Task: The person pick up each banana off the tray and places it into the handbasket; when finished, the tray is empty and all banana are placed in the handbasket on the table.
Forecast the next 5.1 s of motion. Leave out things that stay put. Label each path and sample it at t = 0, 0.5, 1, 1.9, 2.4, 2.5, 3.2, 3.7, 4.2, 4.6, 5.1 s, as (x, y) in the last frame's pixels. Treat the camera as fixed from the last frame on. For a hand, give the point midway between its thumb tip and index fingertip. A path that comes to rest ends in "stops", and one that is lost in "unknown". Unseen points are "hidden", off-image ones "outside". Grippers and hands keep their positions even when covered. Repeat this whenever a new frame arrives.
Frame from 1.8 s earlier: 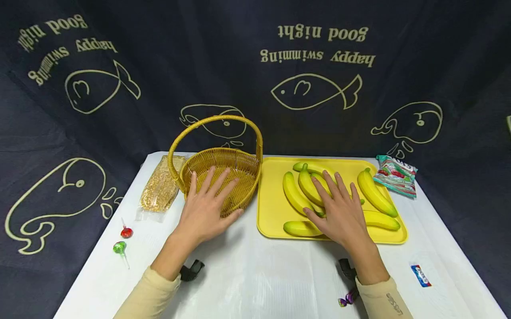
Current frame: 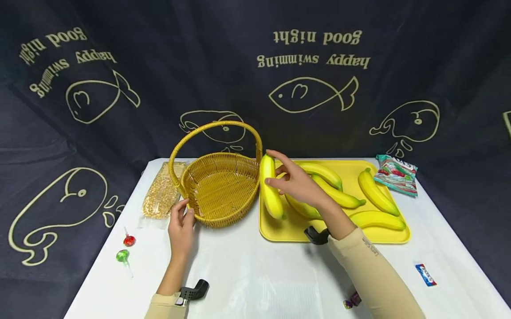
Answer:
yellow banana: (269, 188) (241, 183) (221, 181) (213, 170) stops
yellow banana: (299, 206) (299, 206) (299, 206) (299, 206) (299, 206) (299, 206) (292, 204) (289, 203) (282, 216) (274, 208) (234, 186)
right hand: (267, 166) (240, 157) (227, 157) (231, 166) (230, 164) (227, 164) (274, 192) (293, 202) (283, 205) (279, 198) (242, 178)

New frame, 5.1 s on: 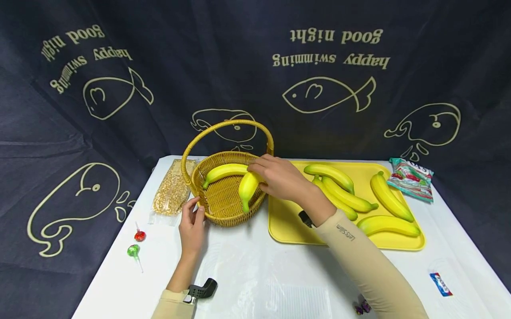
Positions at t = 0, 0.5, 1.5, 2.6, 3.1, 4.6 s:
yellow banana: (248, 186) (225, 182) (218, 184) stops
yellow banana: (336, 203) (336, 203) (336, 203) (336, 203) (336, 203) (305, 200)
right hand: (254, 178) (233, 177) (225, 175) (222, 180) (250, 177) (309, 203)

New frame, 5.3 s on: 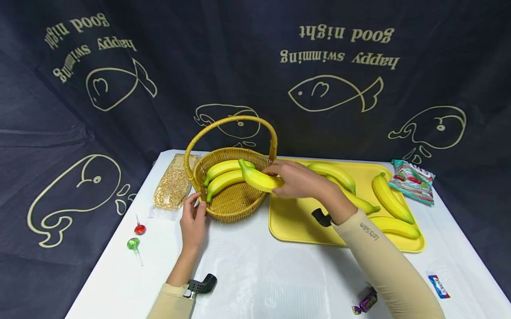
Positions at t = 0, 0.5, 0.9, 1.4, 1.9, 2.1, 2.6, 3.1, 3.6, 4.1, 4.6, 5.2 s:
yellow banana: (259, 180) (233, 192) (230, 200) (229, 205) (234, 204) stops
yellow banana: (334, 171) (334, 171) (334, 171) (334, 171) (334, 171) (334, 171) (330, 171) (329, 169) (318, 164) (268, 174) (237, 180) (232, 190)
right hand: (268, 183) (243, 187) (238, 195) (236, 206) (232, 197) (243, 187) (314, 164) (334, 168) (313, 166) (272, 176) (244, 178) (246, 185)

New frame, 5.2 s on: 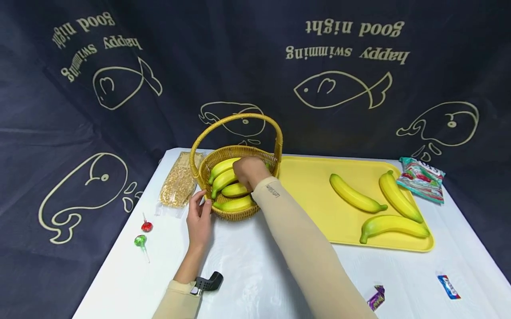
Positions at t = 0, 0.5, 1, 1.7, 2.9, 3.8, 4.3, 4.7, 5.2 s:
yellow banana: (354, 198) (354, 198) (354, 198) (354, 198) (342, 191) (275, 177) (239, 172) (221, 185) (215, 189)
right hand: (251, 184) (247, 189) (241, 192) (242, 183) (345, 191) (272, 169) (232, 155) (217, 165) (210, 170)

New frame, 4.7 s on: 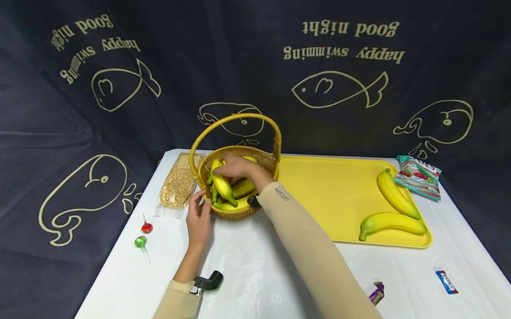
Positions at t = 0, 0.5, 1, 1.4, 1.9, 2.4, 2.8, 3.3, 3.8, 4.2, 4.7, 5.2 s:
yellow banana: (394, 195) (394, 195) (394, 195) (394, 195) (394, 195) (394, 195) (392, 193) (389, 191) (385, 188) (360, 183) (312, 181) (270, 179)
right hand: (216, 165) (209, 170) (210, 174) (212, 174) (228, 165) (274, 168) (348, 170) (384, 184) (386, 185) (361, 181) (311, 176) (266, 174)

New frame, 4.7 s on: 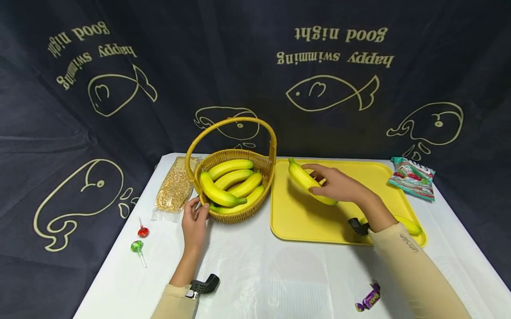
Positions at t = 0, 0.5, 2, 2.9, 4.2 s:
yellow banana: (307, 183) (265, 181) (224, 185) stops
right hand: (306, 178) (261, 176) (214, 169) (240, 161) (364, 212)

